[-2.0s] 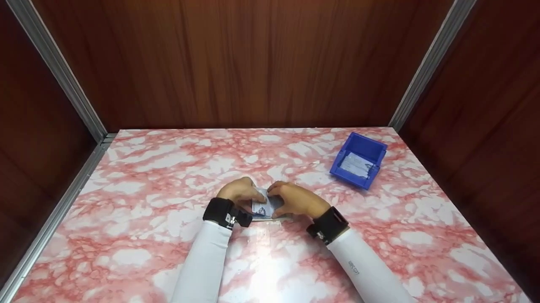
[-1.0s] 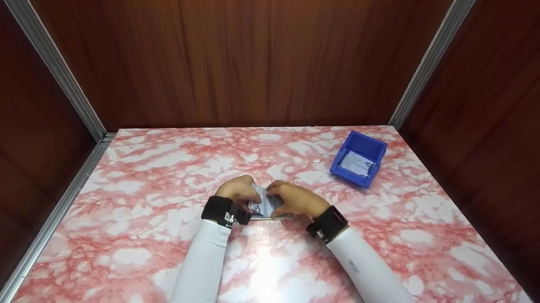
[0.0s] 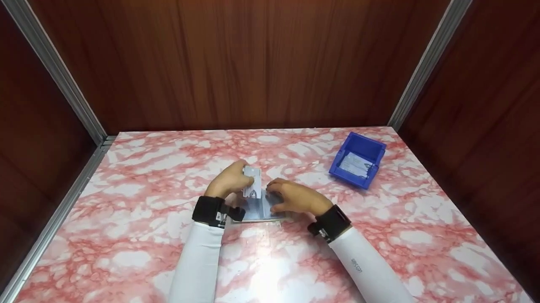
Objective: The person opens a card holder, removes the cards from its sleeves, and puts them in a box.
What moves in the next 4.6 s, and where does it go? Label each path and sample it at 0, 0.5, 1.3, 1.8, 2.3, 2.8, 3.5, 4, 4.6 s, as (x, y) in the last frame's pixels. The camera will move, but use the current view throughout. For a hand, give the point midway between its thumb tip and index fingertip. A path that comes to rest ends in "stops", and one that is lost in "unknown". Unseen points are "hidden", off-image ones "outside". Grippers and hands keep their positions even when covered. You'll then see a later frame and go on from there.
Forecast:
pale blue-gray VIP card: (251, 183) (262, 163) (273, 164) (276, 162) (283, 159) (329, 137) (360, 151) (353, 160) (355, 164)
left hand: (256, 174) (266, 155) (277, 158) (265, 165) (258, 193) stops
right hand: (273, 197) (278, 162) (283, 160) (287, 158) (294, 155) (341, 131) (370, 143) (367, 146) (368, 141)

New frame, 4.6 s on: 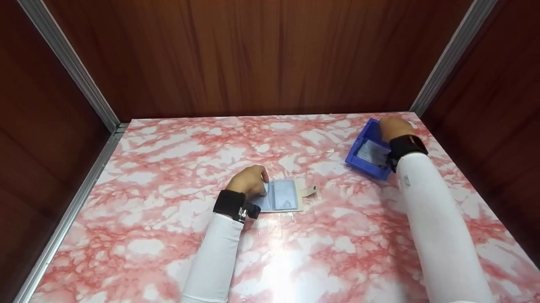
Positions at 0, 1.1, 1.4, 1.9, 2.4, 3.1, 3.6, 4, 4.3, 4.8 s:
left hand: (268, 186) (265, 190) (264, 190) (264, 191) (264, 188) (252, 178) (269, 174) (273, 187) stops
right hand: (389, 129) (291, 196) (292, 197) (294, 189) (290, 174) (270, 197) (291, 182) (295, 193) (294, 195) (289, 197)

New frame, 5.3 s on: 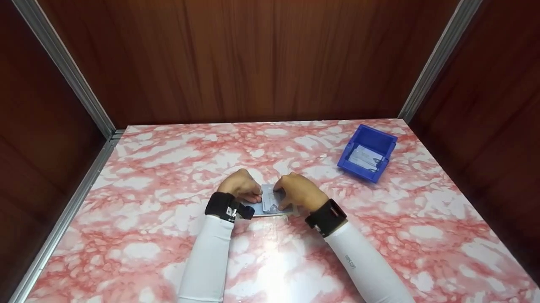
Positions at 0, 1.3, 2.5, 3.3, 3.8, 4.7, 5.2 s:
pale blue-gray VIP card: (270, 199) (265, 198) (247, 179) (270, 159) (276, 159) (318, 138) (376, 126)
left hand: (265, 191) (263, 191) (247, 170) (268, 151) (274, 152) (267, 192) (268, 193)
right hand: (282, 200) (279, 198) (284, 200) (279, 154) (284, 153) (327, 131) (386, 118)

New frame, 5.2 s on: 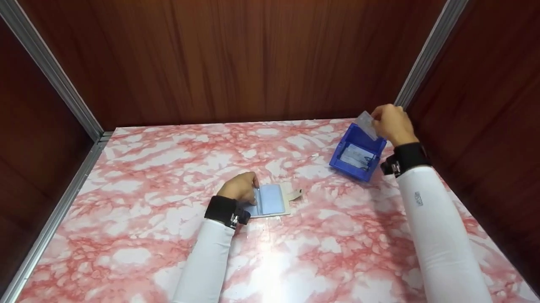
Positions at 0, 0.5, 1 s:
pale blue-gray VIP card: (367, 125) (362, 145) (350, 154)
right hand: (376, 117) (370, 136) (363, 147)

